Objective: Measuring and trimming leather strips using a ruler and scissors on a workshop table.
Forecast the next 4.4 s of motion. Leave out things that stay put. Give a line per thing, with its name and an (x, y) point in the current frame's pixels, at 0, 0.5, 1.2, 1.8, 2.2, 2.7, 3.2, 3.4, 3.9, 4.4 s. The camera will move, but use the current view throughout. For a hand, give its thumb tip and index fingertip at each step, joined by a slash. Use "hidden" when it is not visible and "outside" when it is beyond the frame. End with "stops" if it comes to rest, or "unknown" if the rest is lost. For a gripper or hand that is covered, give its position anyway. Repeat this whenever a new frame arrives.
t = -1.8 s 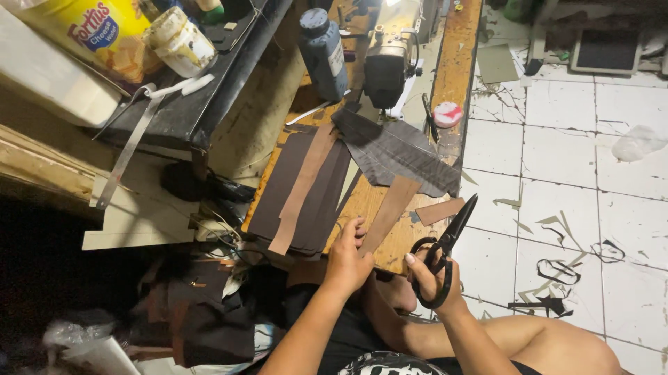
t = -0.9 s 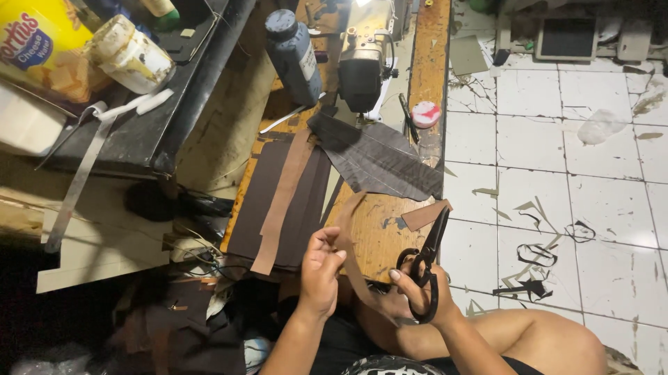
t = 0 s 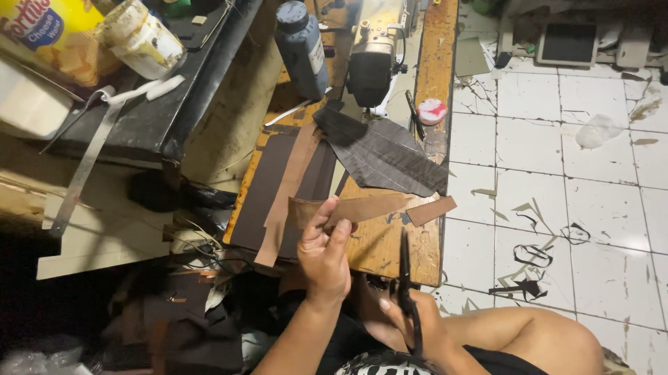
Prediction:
black scissors: (406, 292) (404, 291) (397, 297) (399, 293) (399, 289) (403, 296) (402, 308) stops
wide brown leather strip: (350, 210) (354, 235) (361, 239) (367, 243) (355, 242) (354, 219) (366, 225) stops
left hand: (345, 225)/(332, 203) (381, 247)/(349, 215) (383, 254)/(370, 229) (390, 258)/(377, 232) (387, 256)/(373, 231) (369, 245)/(364, 224) (377, 256)/(367, 213) (376, 253)/(365, 211) stops
right hand: (378, 308)/(399, 316) (382, 301)/(379, 302) (377, 302)/(379, 300) (372, 315)/(402, 319) (384, 299)/(400, 320) (385, 311)/(401, 322) (383, 317)/(402, 325) (384, 320)/(392, 321) (384, 318)/(403, 329) (385, 318)/(415, 331)

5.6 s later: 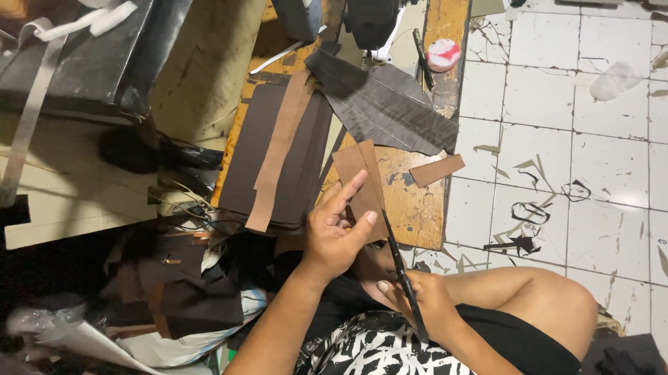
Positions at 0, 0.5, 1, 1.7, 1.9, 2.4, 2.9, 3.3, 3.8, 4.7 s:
wide brown leather strip: (363, 190) (373, 205) (373, 206) (371, 209) (369, 209) (381, 220) (382, 220) (381, 221) (390, 232) (393, 242)
left hand: (372, 213)/(363, 175) (379, 225)/(374, 186) (380, 227)/(375, 188) (374, 220)/(373, 189) (371, 221)/(364, 184) (383, 233)/(378, 194) (383, 233)/(378, 195) (384, 232)/(377, 196) (392, 245)/(389, 206) (396, 253)/(393, 212)
right hand: (381, 285)/(414, 298) (383, 282)/(404, 294) (382, 283)/(416, 297) (380, 284)/(415, 297) (379, 284)/(413, 297) (382, 279)/(396, 291) (381, 279)/(413, 296) (385, 280)/(402, 294) (390, 282)/(409, 294) (380, 292)/(399, 287)

